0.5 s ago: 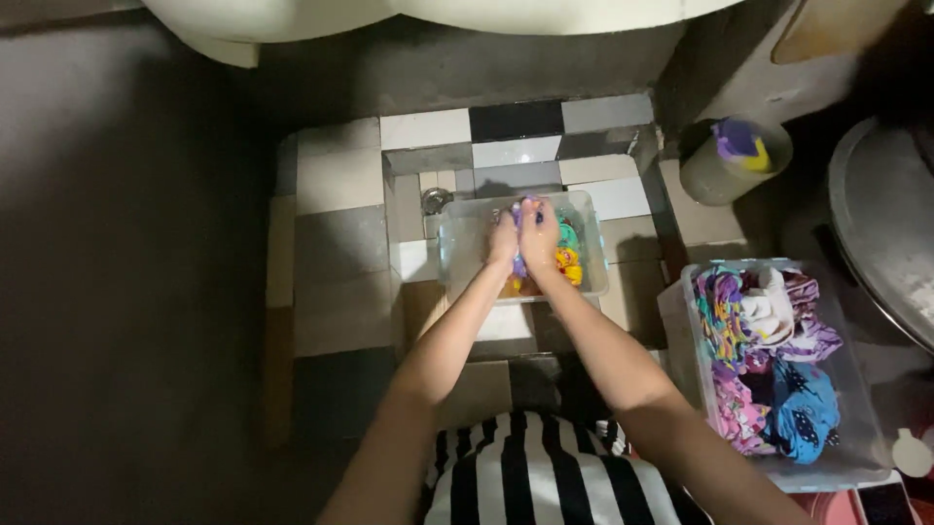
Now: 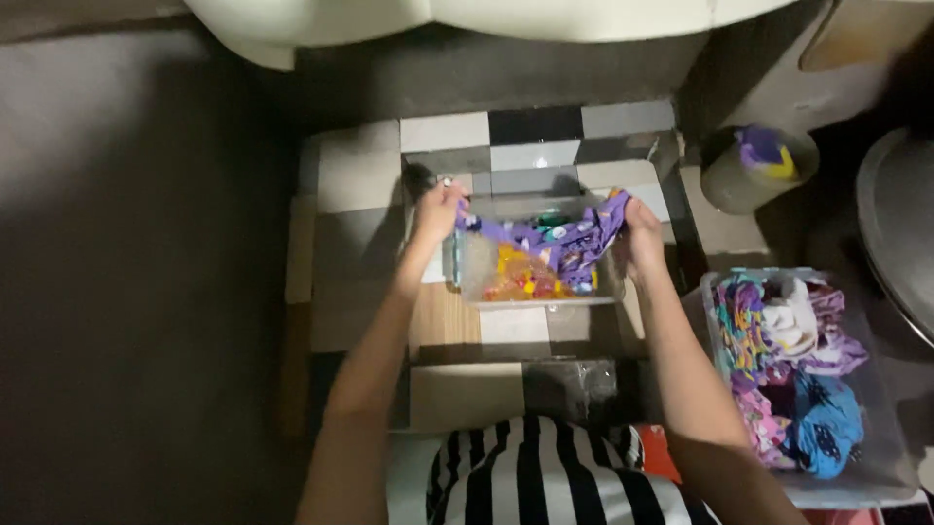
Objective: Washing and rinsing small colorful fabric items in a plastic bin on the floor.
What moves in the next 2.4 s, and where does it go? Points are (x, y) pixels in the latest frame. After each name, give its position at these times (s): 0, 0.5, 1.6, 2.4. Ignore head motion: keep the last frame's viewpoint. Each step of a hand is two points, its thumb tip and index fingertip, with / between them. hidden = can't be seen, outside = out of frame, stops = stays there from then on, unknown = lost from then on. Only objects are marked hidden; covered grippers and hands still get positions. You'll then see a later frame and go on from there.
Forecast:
purple patterned cloth: (562, 244) (538, 275) (553, 193) (537, 254)
left hand: (457, 181)/(464, 192) (538, 287)/(534, 237) (497, 197)/(536, 197) (524, 258)/(513, 229)
right hand: (633, 200)/(617, 197) (532, 295)/(541, 259) (562, 172)/(571, 137) (565, 226)/(574, 230)

